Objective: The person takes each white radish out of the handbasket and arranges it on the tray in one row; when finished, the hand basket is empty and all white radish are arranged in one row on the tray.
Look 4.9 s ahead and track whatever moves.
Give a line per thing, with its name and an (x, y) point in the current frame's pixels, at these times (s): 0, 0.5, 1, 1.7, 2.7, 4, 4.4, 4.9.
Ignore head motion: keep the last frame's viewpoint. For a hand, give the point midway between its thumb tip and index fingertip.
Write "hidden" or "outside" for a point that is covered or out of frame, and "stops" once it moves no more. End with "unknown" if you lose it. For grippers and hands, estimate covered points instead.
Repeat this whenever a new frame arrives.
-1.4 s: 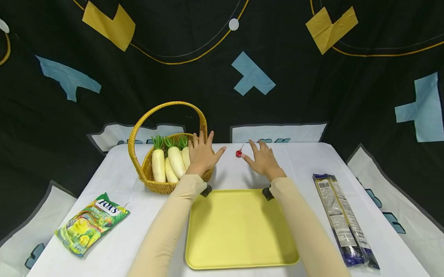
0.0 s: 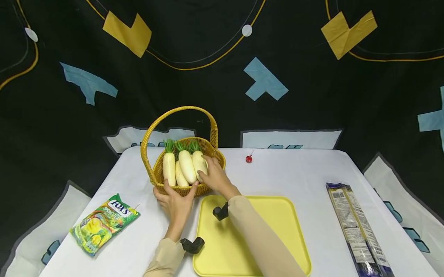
white radish with green top: (200, 165) (198, 163) (201, 164) (206, 168) (214, 231) (208, 238) stops
right hand: (196, 163) (192, 163) (195, 159) (205, 164) (211, 225) (204, 227) (210, 197) (193, 163)

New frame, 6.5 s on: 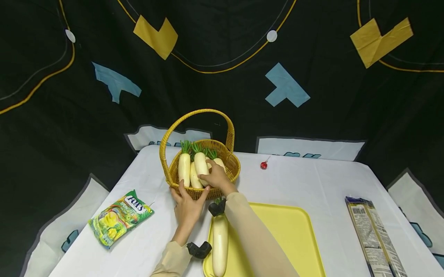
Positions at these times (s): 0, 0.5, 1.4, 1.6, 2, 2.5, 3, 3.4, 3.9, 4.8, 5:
white radish with green top: (201, 167) (201, 169) (212, 165) (219, 172) (242, 210) (242, 244) stops
right hand: (198, 166) (198, 168) (212, 163) (219, 171) (241, 208) (240, 240) (233, 245) (235, 241) (235, 210) (216, 166) (215, 163)

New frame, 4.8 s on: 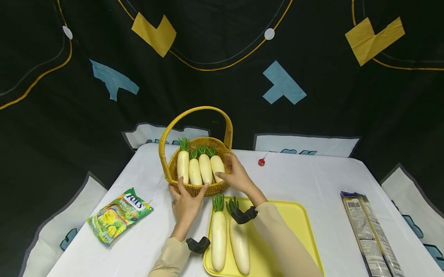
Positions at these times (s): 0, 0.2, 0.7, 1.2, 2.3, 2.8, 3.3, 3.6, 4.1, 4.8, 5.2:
white radish with green top: (217, 167) (217, 167) (216, 166) (215, 164) (216, 165) (215, 165) (215, 166) (215, 165) (215, 165) (217, 162) (227, 157)
right hand: (216, 163) (214, 160) (213, 159) (211, 161) (210, 167) (210, 166) (212, 164) (211, 164) (209, 165) (212, 157) (225, 154)

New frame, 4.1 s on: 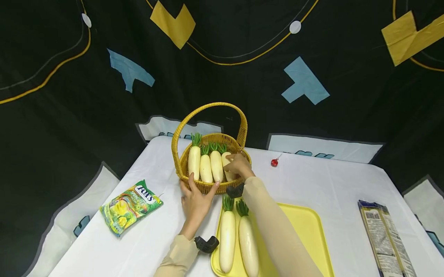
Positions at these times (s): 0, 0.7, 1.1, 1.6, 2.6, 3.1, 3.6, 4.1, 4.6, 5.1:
white radish with green top: (228, 163) (229, 160) (240, 157) (260, 194) (262, 243) stops
right hand: (220, 162) (224, 154) (239, 153) (259, 189) (256, 236) (256, 233) (260, 211) (254, 170) (226, 151) (214, 158)

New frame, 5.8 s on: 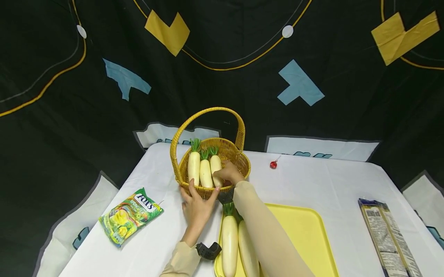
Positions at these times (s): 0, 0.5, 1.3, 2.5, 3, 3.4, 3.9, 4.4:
white radish with green top: (216, 169) (216, 170) (228, 160) (287, 236) stops
right hand: (212, 167) (212, 166) (226, 157) (279, 230) (277, 235) (279, 227) (260, 178) (219, 157)

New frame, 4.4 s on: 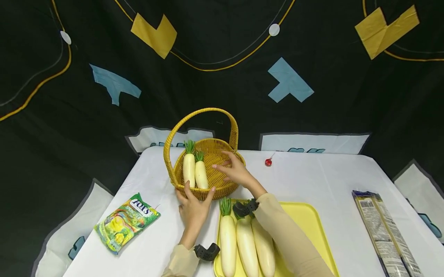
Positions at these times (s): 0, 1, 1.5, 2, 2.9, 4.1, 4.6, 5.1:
white radish with green top: (201, 174) (201, 173) (201, 173) (201, 168) (264, 173) (296, 242) stops
right hand: (213, 158) (198, 171) (198, 171) (199, 167) (266, 173) (293, 236) (292, 207) (261, 165)

